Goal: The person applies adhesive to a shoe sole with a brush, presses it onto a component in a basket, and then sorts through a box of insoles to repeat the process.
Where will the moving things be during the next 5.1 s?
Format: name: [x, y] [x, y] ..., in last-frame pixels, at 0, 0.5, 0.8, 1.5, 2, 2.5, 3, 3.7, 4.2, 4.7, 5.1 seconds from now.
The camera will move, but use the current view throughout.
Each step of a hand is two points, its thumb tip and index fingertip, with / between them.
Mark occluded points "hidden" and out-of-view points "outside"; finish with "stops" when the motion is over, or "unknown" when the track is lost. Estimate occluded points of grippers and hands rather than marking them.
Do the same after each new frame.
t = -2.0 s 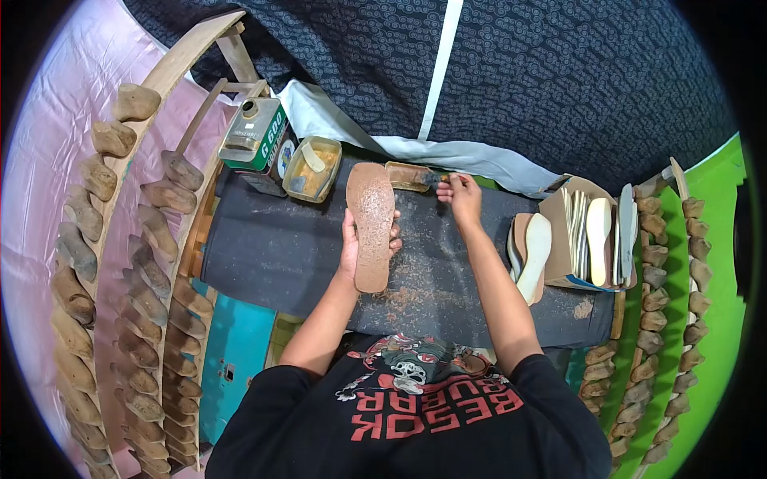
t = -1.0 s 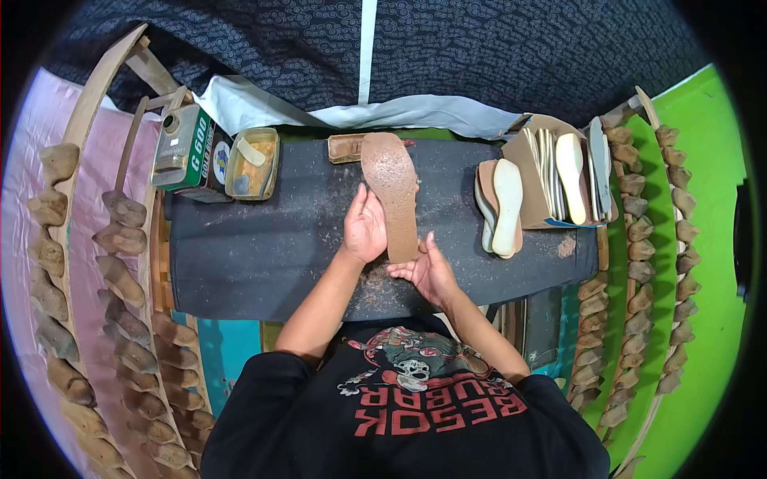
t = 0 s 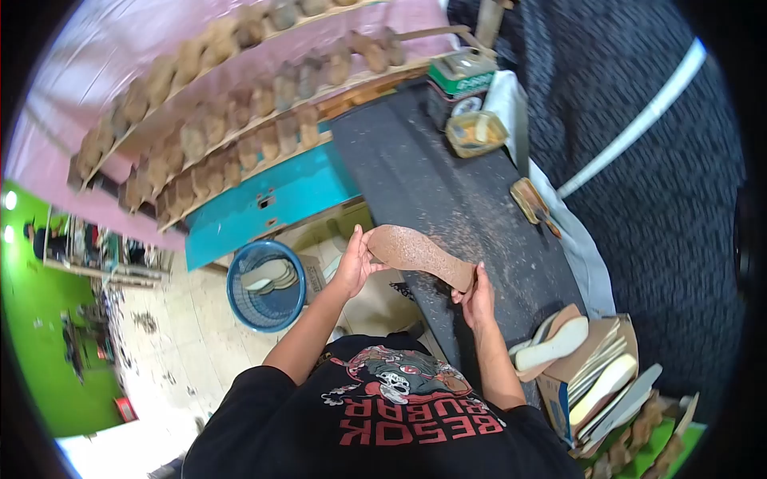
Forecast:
brown and grey shoe sole: [421, 255] [305, 282] [261, 290] [249, 299] [226, 290] [255, 281] [265, 278] stops
left hand: [357, 225]/[385, 228] [249, 276]/[266, 273] [207, 282]/[221, 275] [198, 300]/[212, 298] [185, 276]/[194, 273] [233, 277]/[230, 279] [248, 281]/[236, 280] [264, 294]/[257, 275] [263, 293]/[258, 276] [256, 294]/[255, 280] [249, 308]/[251, 292]
right hand: [484, 263]/[462, 266] [337, 277]/[326, 287] [284, 288]/[278, 300] [260, 276]/[263, 287] [236, 298]/[230, 285] [265, 278]/[258, 271] [280, 276]/[270, 264] [275, 285]/[268, 267] [273, 286]/[266, 267] [274, 294]/[267, 278] [280, 299]/[284, 285]

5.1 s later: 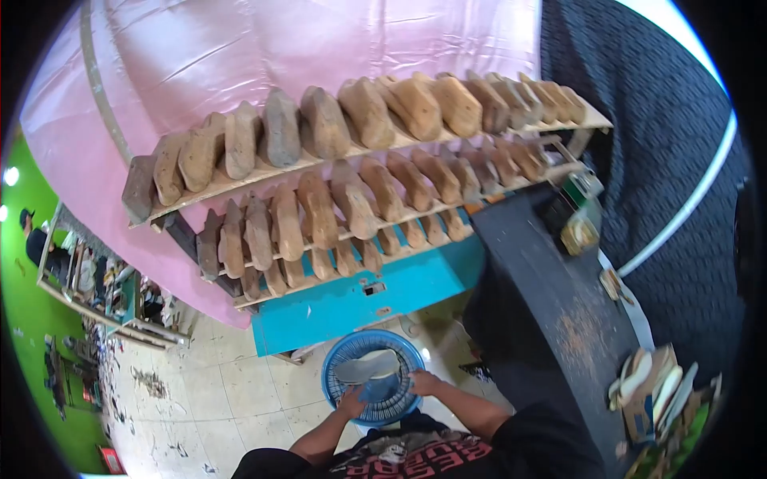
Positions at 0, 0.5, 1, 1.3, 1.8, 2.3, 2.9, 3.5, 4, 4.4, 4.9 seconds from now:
pink and white insole: [636, 375] [636, 375] [636, 375] [636, 375] [636, 375] [636, 375] [636, 375] [640, 372] [646, 350] [614, 341] [602, 329]
left hand: [368, 404]/[363, 386] [343, 402]/[349, 394] [402, 398]/[411, 393] [429, 416]/[433, 412] [511, 412]/[518, 407] [553, 371]/[558, 371] [623, 367]/[628, 364] [632, 374]/[638, 364] [647, 344]/[643, 362] [621, 323]/[618, 346] [605, 312]/[607, 333]
right hand: [410, 391]/[407, 377] [448, 441]/[457, 428] outside/[430, 475] outside/[460, 475] [517, 444]/[519, 438] [539, 419]/[536, 414] [629, 396]/[630, 393] [630, 384]/[644, 380] [637, 369]/[649, 358] [629, 359]/[638, 354] [622, 308]/[621, 312]

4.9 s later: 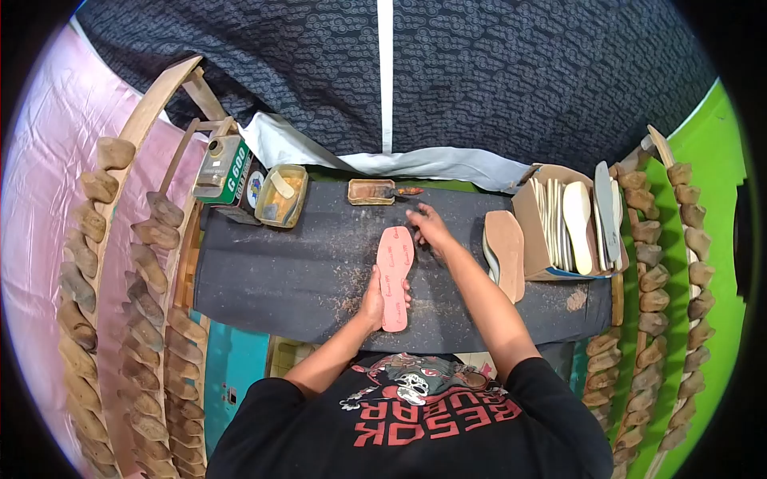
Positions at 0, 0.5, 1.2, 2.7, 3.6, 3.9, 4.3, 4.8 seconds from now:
glue brush with orange handle: [401, 192] [391, 187] [408, 177] [428, 233] [404, 253] [430, 201] [410, 215] [400, 216]
pink and white insole: [394, 277] [383, 286] [370, 275] [388, 262] [393, 264] [395, 262] [390, 259] [386, 259]
left hand: [373, 265]/[405, 274] [359, 279]/[393, 288] [346, 270]/[382, 265] [360, 252]/[398, 263] [366, 251]/[405, 262] [369, 250]/[406, 261] [367, 251]/[401, 263] [364, 249]/[396, 257]
right hand: [407, 213]/[417, 205] [389, 179]/[388, 180] [416, 177]/[412, 173] [442, 223]/[438, 222] [409, 253]/[407, 245] [432, 203]/[434, 200] [415, 212]/[415, 208] [405, 213]/[405, 209]

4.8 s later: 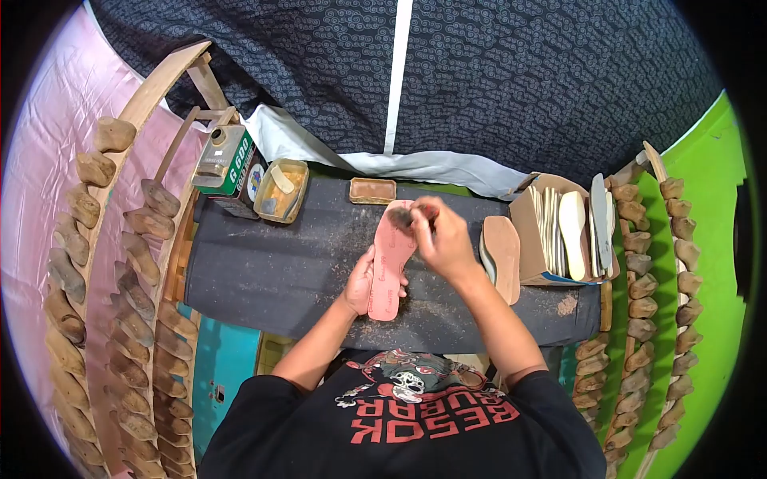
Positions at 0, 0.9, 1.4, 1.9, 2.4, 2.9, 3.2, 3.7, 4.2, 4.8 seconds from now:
glue brush with orange handle: [413, 216] [399, 183] [415, 191] [427, 196] [420, 205] [425, 212] [408, 241] [416, 240] [406, 180] [393, 181]
pink and white insole: [389, 259] [364, 260] [391, 250] [399, 252] [395, 259] [392, 256] [391, 258] [395, 257] [364, 262] [354, 263]
left hand: [369, 247]/[401, 257] [343, 254]/[372, 255] [370, 236]/[402, 245] [379, 239]/[412, 248] [371, 245]/[404, 249] [372, 248]/[402, 256] [371, 248]/[401, 253] [377, 248]/[407, 254] [345, 261]/[372, 256] [336, 259]/[362, 257]
right hand: [418, 213]/[418, 209] [401, 185]/[403, 180] [421, 191]/[422, 184] [434, 193]/[437, 190] [425, 203]/[426, 199] [431, 206]/[431, 202] [414, 235]/[415, 232] [422, 236]/[424, 232] [411, 176]/[412, 178] [395, 182]/[397, 180]

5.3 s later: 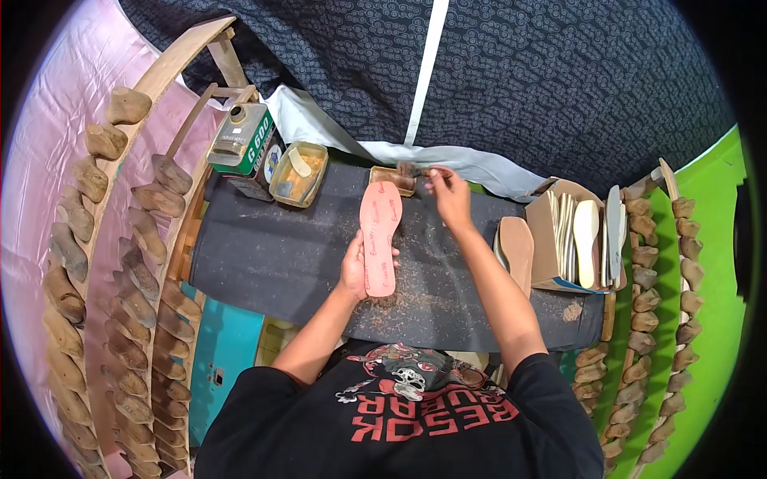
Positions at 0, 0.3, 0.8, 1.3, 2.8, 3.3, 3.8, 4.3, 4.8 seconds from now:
glue brush with orange handle: [423, 172] [430, 194] [421, 234] [420, 252] [445, 238] [461, 231] [424, 272] [425, 257] [433, 180]
pink and white insole: [380, 237] [380, 225] [404, 219] [406, 224] [422, 234] [429, 236] [420, 229] [412, 230] [368, 228]
left hand: [359, 231]/[385, 230] [358, 219]/[387, 219] [380, 210]/[410, 207] [381, 213]/[411, 213] [398, 222]/[429, 225] [405, 224]/[437, 232] [398, 219]/[429, 225] [390, 221]/[420, 217] [345, 223]/[374, 221]
right hand: [430, 174]/[429, 173] [452, 187]/[445, 181] [429, 236]/[430, 226] [427, 254]/[427, 243] [447, 239]/[453, 229] [467, 230]/[469, 225] [427, 269]/[431, 262] [431, 248]/[434, 243] [441, 177]/[442, 174]

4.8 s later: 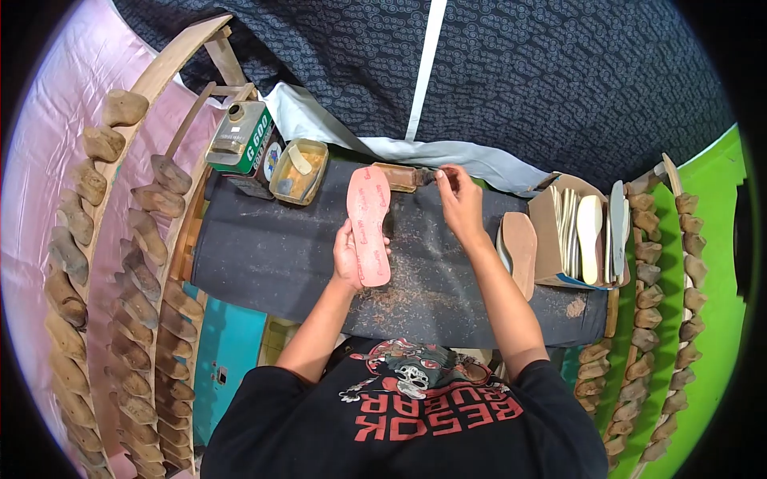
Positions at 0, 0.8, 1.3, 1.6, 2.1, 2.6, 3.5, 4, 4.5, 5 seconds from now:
glue brush with orange handle: [434, 176] [428, 170] [462, 195] [455, 206] [471, 205] [458, 214] [434, 250] [455, 205] [462, 201] [441, 242]
pink and white insole: [369, 225] [365, 228] [397, 213] [411, 213] [426, 217] [425, 219] [420, 219] [432, 233] [435, 227] [429, 221]
left hand: [346, 220]/[375, 219] [345, 224]/[373, 220] [373, 205]/[403, 209] [386, 202]/[416, 206] [401, 205]/[433, 211] [401, 206]/[434, 212] [397, 207]/[428, 209] [411, 220]/[443, 230] [411, 215]/[444, 223] [405, 207]/[439, 207]
right hand: [443, 172]/[444, 169] [437, 167]/[435, 167] [488, 198]/[482, 196] [483, 207]/[476, 203] [491, 208]/[489, 205] [478, 213]/[477, 208] [447, 244]/[450, 240] [469, 204]/[472, 200] [480, 200]/[477, 196] [451, 237]/[455, 230]

